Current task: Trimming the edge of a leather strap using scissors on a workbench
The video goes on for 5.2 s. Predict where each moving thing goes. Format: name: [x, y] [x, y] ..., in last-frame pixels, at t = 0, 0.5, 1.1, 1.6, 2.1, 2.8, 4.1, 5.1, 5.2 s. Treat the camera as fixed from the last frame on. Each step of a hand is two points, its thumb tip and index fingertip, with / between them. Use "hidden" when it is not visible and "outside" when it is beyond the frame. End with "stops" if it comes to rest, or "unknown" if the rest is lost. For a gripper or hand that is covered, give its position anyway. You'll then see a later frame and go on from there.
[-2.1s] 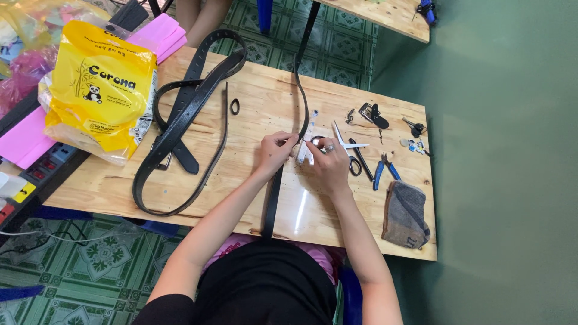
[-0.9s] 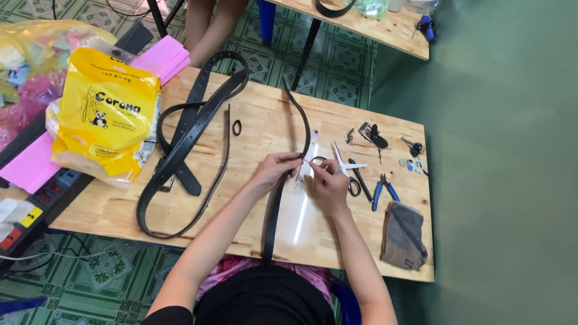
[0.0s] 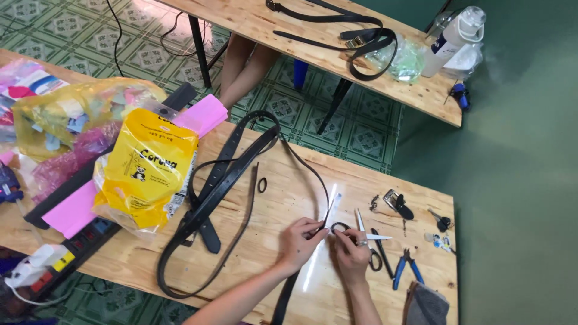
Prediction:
small green-handled screwdriver: [333, 231] [335, 231] [341, 241] [345, 244] [340, 246] [330, 241] [329, 233] stops
right hand: [339, 235]/[337, 230] [340, 232]/[339, 233] [343, 242]/[340, 238] [346, 240]/[344, 239] [334, 245]/[338, 241] [332, 243]/[332, 238] [333, 229]/[328, 232] [341, 238]/[339, 236] [338, 239]/[336, 236]

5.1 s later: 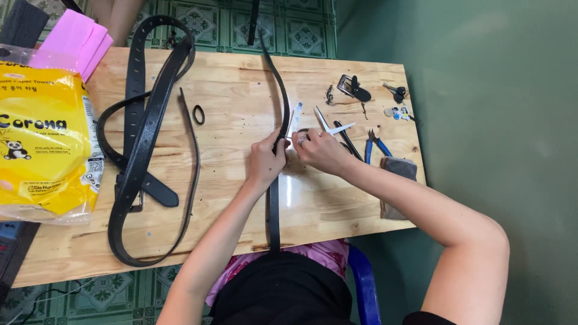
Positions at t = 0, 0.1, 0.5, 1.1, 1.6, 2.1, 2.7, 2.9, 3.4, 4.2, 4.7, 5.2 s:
black-handled scissors: [330, 133] [330, 133] [330, 133] [330, 133] [330, 133] [330, 133] [330, 136] [328, 136] [336, 132] [330, 133] [318, 143] [316, 148]
small green-handled screwdriver: [294, 140] [292, 140] [294, 139] [296, 139] [354, 122] [365, 126] stops
left hand: [282, 141]/[285, 128] [282, 141]/[284, 128] [281, 139]/[282, 126] [281, 137]/[284, 124] [282, 131]/[285, 135] [277, 132]/[290, 141] [276, 134]/[289, 142] [274, 131]/[288, 144] [274, 129]/[287, 141] [274, 135]/[277, 126] [285, 133]/[290, 133] [288, 134]/[291, 131]
right hand: [305, 143]/[302, 141] [303, 145]/[300, 143] [292, 149]/[292, 142] [299, 136]/[293, 144] [357, 124]/[356, 120] [364, 127]/[365, 121] [326, 143]/[336, 129] [329, 140]/[335, 132] [341, 135]/[341, 135] [328, 139]/[329, 132] [320, 148]/[317, 142] [321, 153]/[317, 143]

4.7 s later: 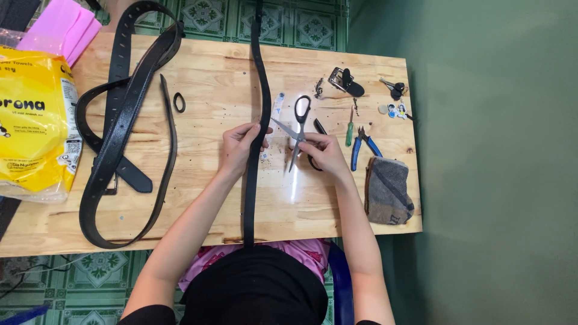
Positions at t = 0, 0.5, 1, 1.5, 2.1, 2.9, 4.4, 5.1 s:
black-handled scissors: [300, 137] [298, 142] [296, 144] [293, 144] [290, 138] [287, 137] [298, 141] [290, 142]
left hand: [260, 125]/[266, 124] [262, 126]/[267, 123] [266, 132]/[265, 122] [259, 124]/[267, 132] [262, 125]/[270, 138] [258, 126]/[262, 138] stops
right hand: [299, 143]/[296, 136] [299, 147]/[296, 137] [297, 152]/[294, 143] [306, 147]/[293, 142] [298, 148]/[288, 142] [293, 146]/[281, 138] [313, 162]/[297, 135] [310, 157]/[293, 148]

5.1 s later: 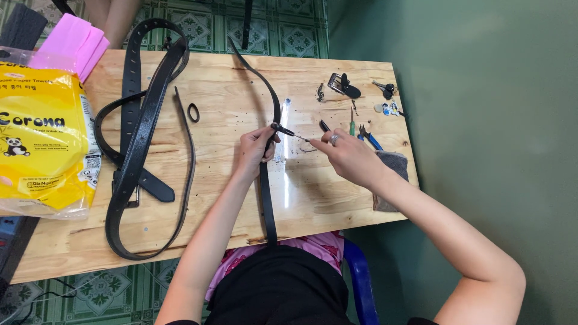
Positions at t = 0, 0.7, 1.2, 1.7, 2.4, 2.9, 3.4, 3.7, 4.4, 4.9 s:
right hand: [331, 150]/[314, 144] [321, 157]/[304, 137] [321, 143]/[312, 137] [320, 140]/[313, 134] [311, 144]/[315, 154] [320, 149]/[317, 142] [324, 145]/[317, 143] [317, 153]/[314, 148] [318, 148]/[310, 140] [323, 155]/[310, 145]

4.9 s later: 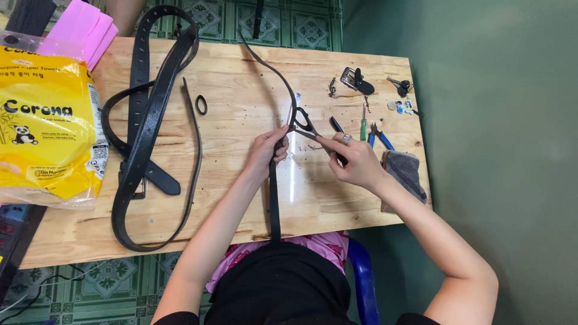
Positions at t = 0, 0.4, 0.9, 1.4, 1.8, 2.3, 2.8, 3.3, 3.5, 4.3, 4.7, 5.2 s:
black-handled scissors: [319, 138] [324, 139] [324, 136] [324, 137] [318, 147] [323, 152] [322, 148] [322, 150] [323, 150] [324, 142] [330, 142] [323, 154]
right hand: [333, 154]/[319, 143] [335, 149]/[320, 139] [334, 137]/[327, 132] [333, 138]/[328, 134] [321, 148]/[321, 150] [325, 154]/[328, 153] [334, 151]/[326, 148] [329, 148]/[326, 147] [328, 155]/[325, 152] [332, 153]/[325, 140] [335, 139]/[335, 140] [316, 153]/[327, 159]

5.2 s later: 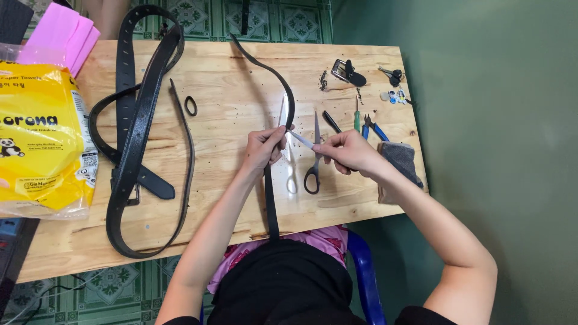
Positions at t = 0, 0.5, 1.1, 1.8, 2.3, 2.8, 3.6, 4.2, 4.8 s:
narrow black leather strap: [286, 131] [281, 128] [286, 129] [288, 133] [291, 134] [288, 131] [285, 131] [290, 135] [270, 128]
black-handled scissors: [318, 150] [315, 139] [321, 143] [325, 137] [325, 150] [323, 144] [320, 143] [324, 149] [319, 127]
left hand: [285, 123]/[288, 141] [280, 121]/[283, 138] [283, 128]/[288, 127] [286, 131]/[290, 139] [290, 132]/[295, 134] [286, 128]/[287, 145] [283, 129]/[288, 132] [289, 131]/[295, 140] [264, 118]/[276, 119]
right hand: [311, 149]/[322, 154] [324, 141]/[319, 138] [322, 140]/[328, 156] [332, 136]/[330, 133] [324, 148]/[331, 154] [334, 142]/[327, 142] [323, 157]/[333, 117] [326, 152]/[333, 153] [316, 130]/[324, 139]

